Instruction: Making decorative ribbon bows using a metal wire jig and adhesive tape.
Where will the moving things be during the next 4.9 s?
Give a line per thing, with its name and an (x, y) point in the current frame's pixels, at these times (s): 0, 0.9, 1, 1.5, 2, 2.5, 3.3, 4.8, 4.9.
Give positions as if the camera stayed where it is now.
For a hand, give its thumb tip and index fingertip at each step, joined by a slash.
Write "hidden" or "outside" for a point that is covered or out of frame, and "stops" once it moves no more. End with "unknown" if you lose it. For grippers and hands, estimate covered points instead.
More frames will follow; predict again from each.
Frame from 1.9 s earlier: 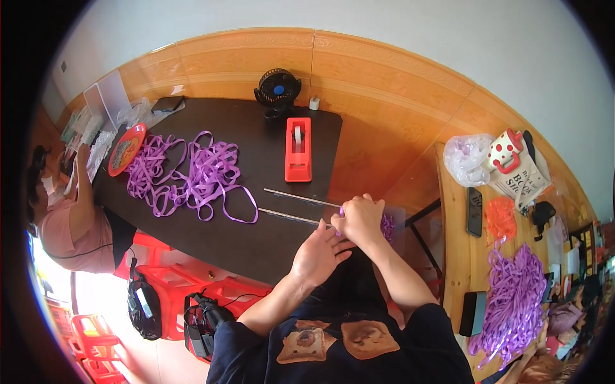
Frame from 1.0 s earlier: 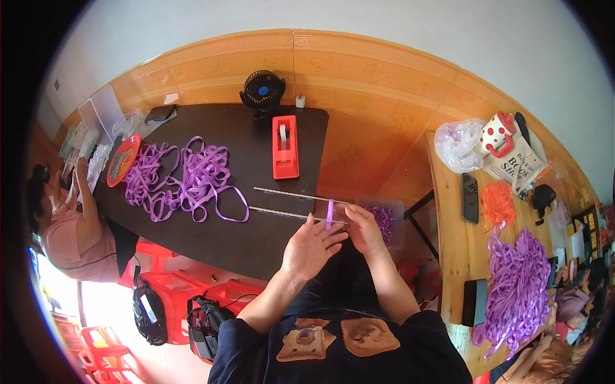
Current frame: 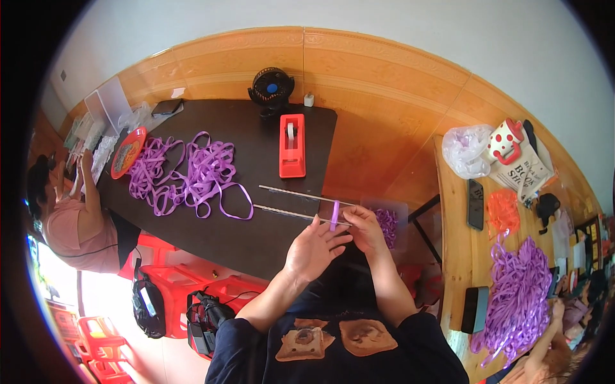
right hand: (348, 213)/(342, 212) (345, 211)/(337, 208) (345, 211)/(337, 209) (347, 208)/(335, 208) (347, 213)/(341, 211) (334, 211)/(330, 211) (343, 209)/(348, 188) (342, 200)/(330, 185) (337, 207)/(331, 186)

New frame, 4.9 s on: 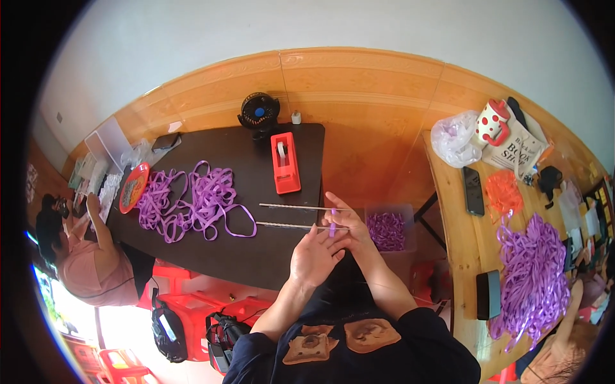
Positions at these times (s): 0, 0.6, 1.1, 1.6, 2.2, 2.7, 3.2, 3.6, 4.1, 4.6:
purple ribbon loop: (240, 221) (240, 221) (240, 221) (239, 214) (332, 265) (368, 251) (360, 266) (365, 239) (340, 209) (342, 238)
left hand: (312, 227)/(339, 228) (310, 227)/(338, 229) (325, 235)/(340, 229) (267, 235)/(256, 228) (321, 275)/(328, 274) (330, 272)/(338, 272) (348, 271)/(357, 272) (354, 261)/(360, 260) (338, 231)/(342, 228) (346, 261)/(349, 259)
right hand: (335, 215)/(328, 196) (336, 214)/(328, 199) (341, 205)/(332, 196) (406, 204)/(408, 199) (359, 250)/(350, 247) (411, 217)/(408, 210) (381, 245)/(370, 239) (377, 210)/(370, 205) (345, 182)/(338, 178) (333, 253)/(332, 249)

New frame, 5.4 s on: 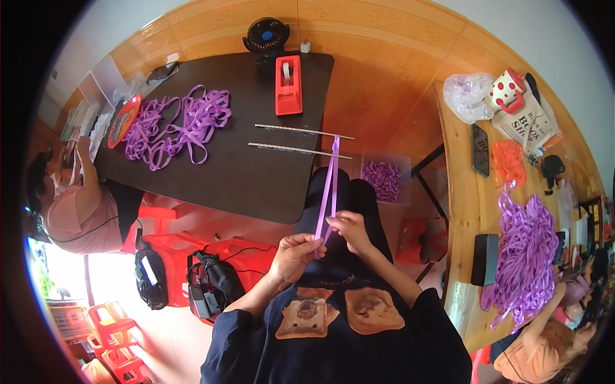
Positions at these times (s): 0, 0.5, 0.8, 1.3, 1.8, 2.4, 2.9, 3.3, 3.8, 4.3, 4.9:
purple ribbon loop: (330, 195) (327, 195) (328, 193) (329, 199) (339, 178) (364, 184) (355, 218) (359, 217) (356, 213) (355, 211) (357, 180)
left hand: (315, 240)/(319, 242) (315, 234)/(318, 229) (312, 232)/(312, 220) (325, 225)/(325, 224) (340, 176)/(341, 175) (356, 171)/(358, 172) (352, 212)/(355, 215) (358, 222)/(363, 229) (349, 230)/(355, 219) (351, 217)/(352, 219) (351, 186)/(351, 189)
right hand: (329, 219)/(330, 222) (316, 249)/(318, 244) (317, 249)/(318, 245) (316, 257)/(318, 250) (331, 247)/(341, 244) (371, 227)/(376, 220) (363, 218)/(362, 212) (368, 221)/(368, 217) (363, 220)/(363, 216) (369, 208)/(368, 200) (369, 158)/(366, 148)

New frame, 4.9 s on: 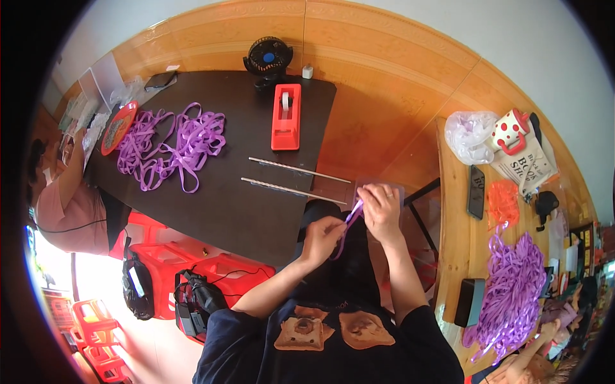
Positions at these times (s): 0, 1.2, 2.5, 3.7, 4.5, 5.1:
purple ribbon loop: (350, 221) (332, 204) (321, 238) (324, 234) (340, 170) (333, 196)
left hand: (343, 226)/(344, 228) (333, 228)/(334, 227) (314, 267)/(314, 262) (312, 282)/(315, 278) (337, 220)/(342, 211) (332, 191)/(333, 178)
right hand: (364, 201)/(362, 191) (320, 228)/(318, 217) (306, 293)/(300, 293) (319, 250)/(320, 244) (344, 145)/(340, 149) (333, 192)/(328, 196)

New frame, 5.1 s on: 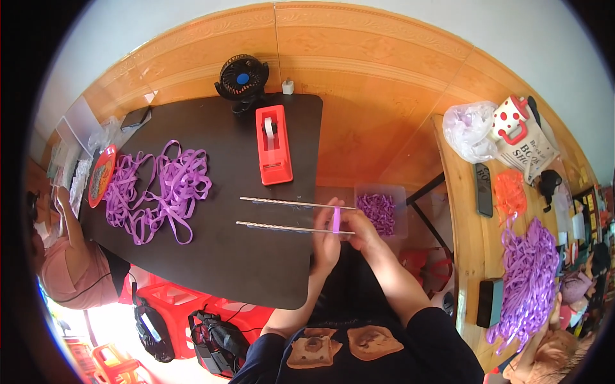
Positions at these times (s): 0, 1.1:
purple ribbon loop: (336, 220) (334, 234)
left hand: (335, 216)/(333, 201) (335, 234)/(341, 228)
right hand: (335, 213)/(331, 219) (337, 285)/(340, 275)

